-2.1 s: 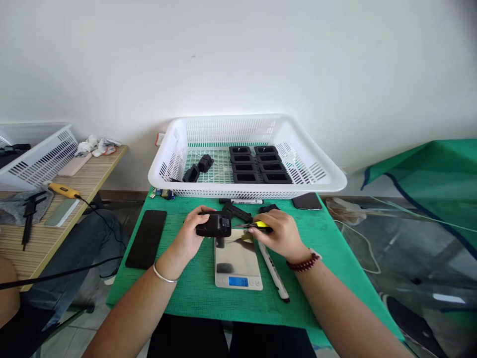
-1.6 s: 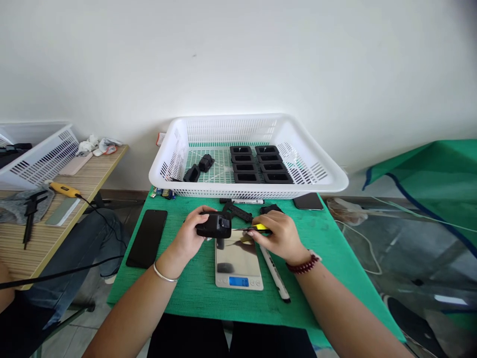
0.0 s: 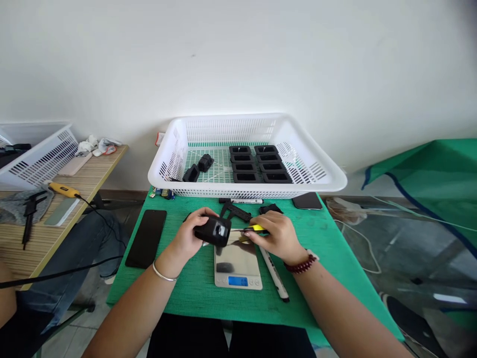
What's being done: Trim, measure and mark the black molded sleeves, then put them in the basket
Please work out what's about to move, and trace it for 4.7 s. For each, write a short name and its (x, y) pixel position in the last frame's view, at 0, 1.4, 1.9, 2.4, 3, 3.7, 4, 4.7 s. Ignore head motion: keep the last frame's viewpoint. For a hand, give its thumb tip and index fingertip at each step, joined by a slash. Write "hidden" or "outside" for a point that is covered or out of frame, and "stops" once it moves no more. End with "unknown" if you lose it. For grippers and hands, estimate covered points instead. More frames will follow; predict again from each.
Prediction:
black molded sleeve: (213, 231) (217, 218) (217, 217) (217, 217) (217, 217) (221, 234) (216, 236) (215, 245)
yellow utility knife: (259, 228) (262, 221) (261, 220) (261, 220) (263, 217) (261, 231) (261, 228) (258, 228)
left hand: (208, 219)/(215, 218) (218, 224)/(212, 210) (220, 226)/(212, 210) (221, 227)/(212, 212) (221, 226)/(213, 212) (214, 231)/(213, 219) (213, 221)/(215, 221) (219, 241)/(219, 239)
right hand: (246, 229)/(252, 227) (250, 220)/(255, 220) (249, 219)/(256, 220) (249, 220)/(254, 220) (251, 217)/(257, 219) (247, 235)/(251, 235) (245, 231)/(251, 230) (245, 231)/(250, 229)

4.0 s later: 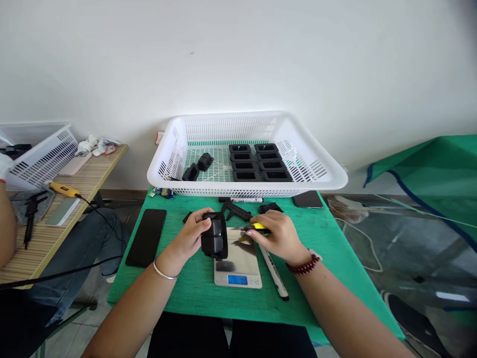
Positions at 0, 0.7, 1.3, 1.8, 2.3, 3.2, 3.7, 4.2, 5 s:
black molded sleeve: (215, 235) (214, 244) (219, 237) (224, 230) (224, 230) (223, 228) (224, 230) (222, 231) (222, 234)
left hand: (212, 220)/(215, 220) (218, 240)/(219, 238) (223, 238)/(222, 231) (231, 241)/(229, 224) (231, 241)/(230, 224) (233, 241)/(229, 224) (235, 244)/(232, 225) stops

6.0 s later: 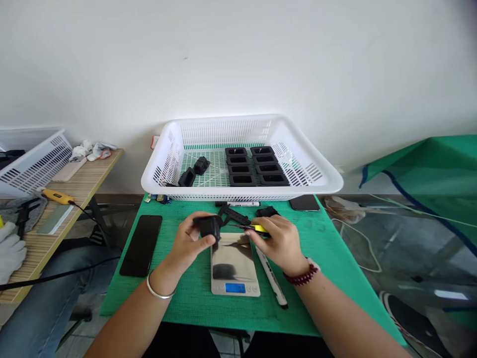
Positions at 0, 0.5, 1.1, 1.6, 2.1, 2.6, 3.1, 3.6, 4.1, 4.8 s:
black molded sleeve: (208, 228) (201, 222) (206, 223) (206, 223) (205, 222) (205, 222) (211, 217) (213, 221) (212, 218) (197, 217)
yellow utility knife: (260, 229) (251, 230) (253, 231) (255, 231) (254, 229) (256, 230) (250, 235) (250, 233) (240, 234) (263, 218)
left hand: (214, 236)/(211, 219) (199, 224)/(200, 212) (212, 226)/(214, 214) (212, 224)/(213, 214) (214, 225)/(213, 213) (212, 224)/(210, 211) (203, 212)/(218, 216) (207, 216)/(218, 226) (205, 213)/(213, 221) (195, 217)/(199, 213)
right hand: (246, 228)/(252, 226) (239, 232)/(247, 231) (242, 231)/(247, 227) (243, 229)/(247, 227) (243, 230)/(248, 228) (243, 229)/(247, 228) (241, 234)/(241, 228) (240, 228)/(239, 226) (239, 228)/(238, 224) (253, 217)/(254, 213)

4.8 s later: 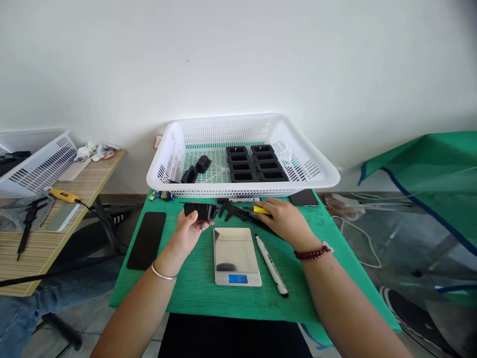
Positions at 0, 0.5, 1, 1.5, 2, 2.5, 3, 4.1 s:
yellow utility knife: (263, 210) (292, 218) (324, 268) (335, 264) stops
black caliper: (251, 219) (251, 219) (251, 219) (251, 219) (251, 219) (251, 219) (251, 219) (251, 207)
left hand: (199, 211)/(202, 208) (198, 207)/(204, 205) (194, 201)/(198, 197) (191, 201)/(211, 205) (198, 205)/(214, 208) (190, 203)/(207, 204) (188, 201)/(205, 201) (187, 199)/(205, 201)
right hand: (254, 212)/(255, 209) (278, 212)/(281, 202) (303, 238)/(313, 231) (276, 207)/(275, 203) (283, 210)/(282, 208) (296, 190)/(292, 193) (260, 209)/(257, 205) (259, 211)/(252, 211)

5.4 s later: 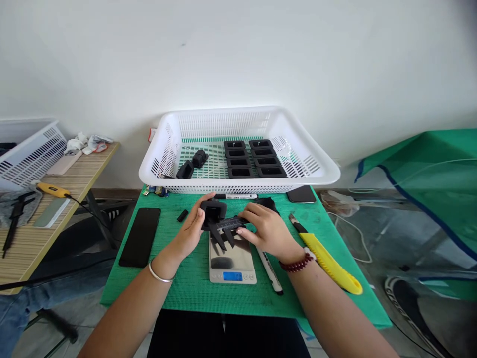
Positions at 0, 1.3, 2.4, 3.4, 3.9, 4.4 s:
black molded sleeve: (212, 212) (212, 212) (207, 202) (195, 205) (211, 212) (205, 208)
black caliper: (237, 223) (237, 221) (236, 215) (242, 203) (244, 211) (248, 206)
left hand: (203, 207)/(213, 195) (202, 211)/(212, 196) (188, 204)/(199, 192) (183, 212)/(192, 198) (213, 227)/(204, 207) (204, 222)/(197, 204)
right hand: (236, 228)/(239, 220) (242, 224)/(241, 211) (245, 219)/(243, 209) (246, 214)/(253, 201) (240, 218)/(250, 213) (248, 213)/(250, 208)

